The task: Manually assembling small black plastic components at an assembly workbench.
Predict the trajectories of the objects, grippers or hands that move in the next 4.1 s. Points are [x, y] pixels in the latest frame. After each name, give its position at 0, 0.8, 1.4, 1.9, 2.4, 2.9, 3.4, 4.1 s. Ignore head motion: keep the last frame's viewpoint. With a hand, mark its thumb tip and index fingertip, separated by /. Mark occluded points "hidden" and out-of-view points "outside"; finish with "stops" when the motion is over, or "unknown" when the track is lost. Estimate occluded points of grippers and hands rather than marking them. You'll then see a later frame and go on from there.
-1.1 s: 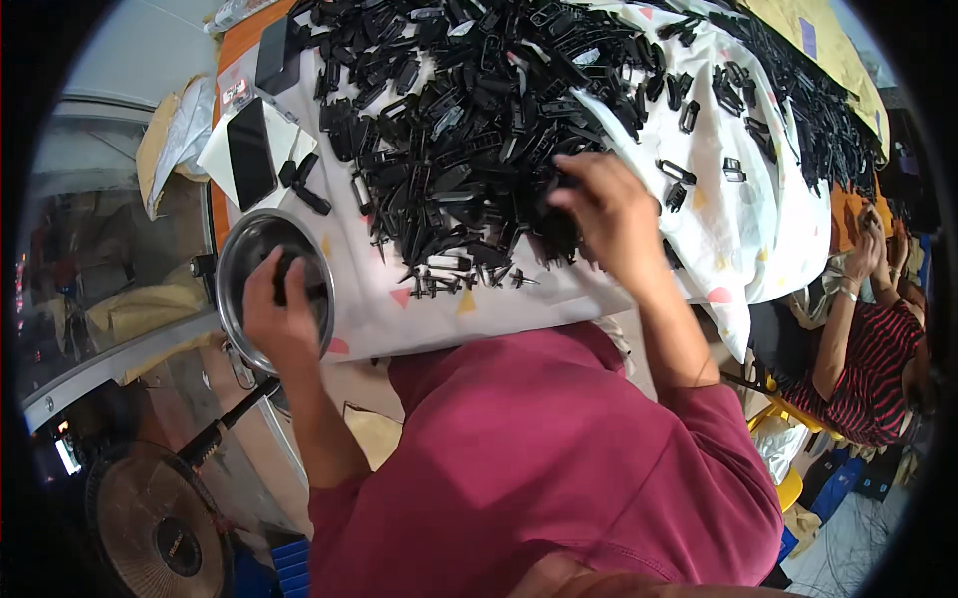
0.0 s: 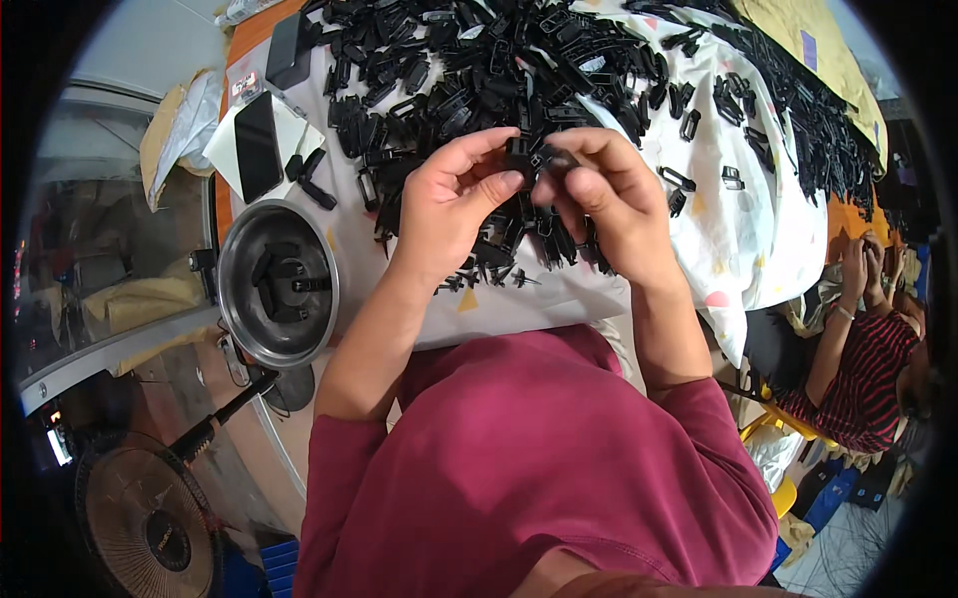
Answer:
black plastic buckle piece: [518, 158] [524, 199] [431, 195] [434, 181] hidden hidden hidden [451, 204]
black plastic buckle insert: [555, 158] [541, 206] hidden hidden hidden hidden hidden hidden
small black plastic clip part: hidden hidden hidden hidden hidden hidden [559, 159] [532, 192]
left hand: [521, 178]/[517, 131] [528, 221]/[528, 183] [465, 190]/[457, 174] [446, 177]/[429, 165] [461, 173]/[441, 152] [443, 170]/[466, 155] [447, 178]/[447, 166] [502, 205]/[497, 166]
right hand: [571, 162]/[556, 144] [542, 192]/[545, 194] [554, 211]/[554, 185] [565, 212]/[550, 191] [539, 183]/[529, 169] [474, 210]/[471, 198] [573, 167]/[567, 146] [556, 176]/[554, 183]

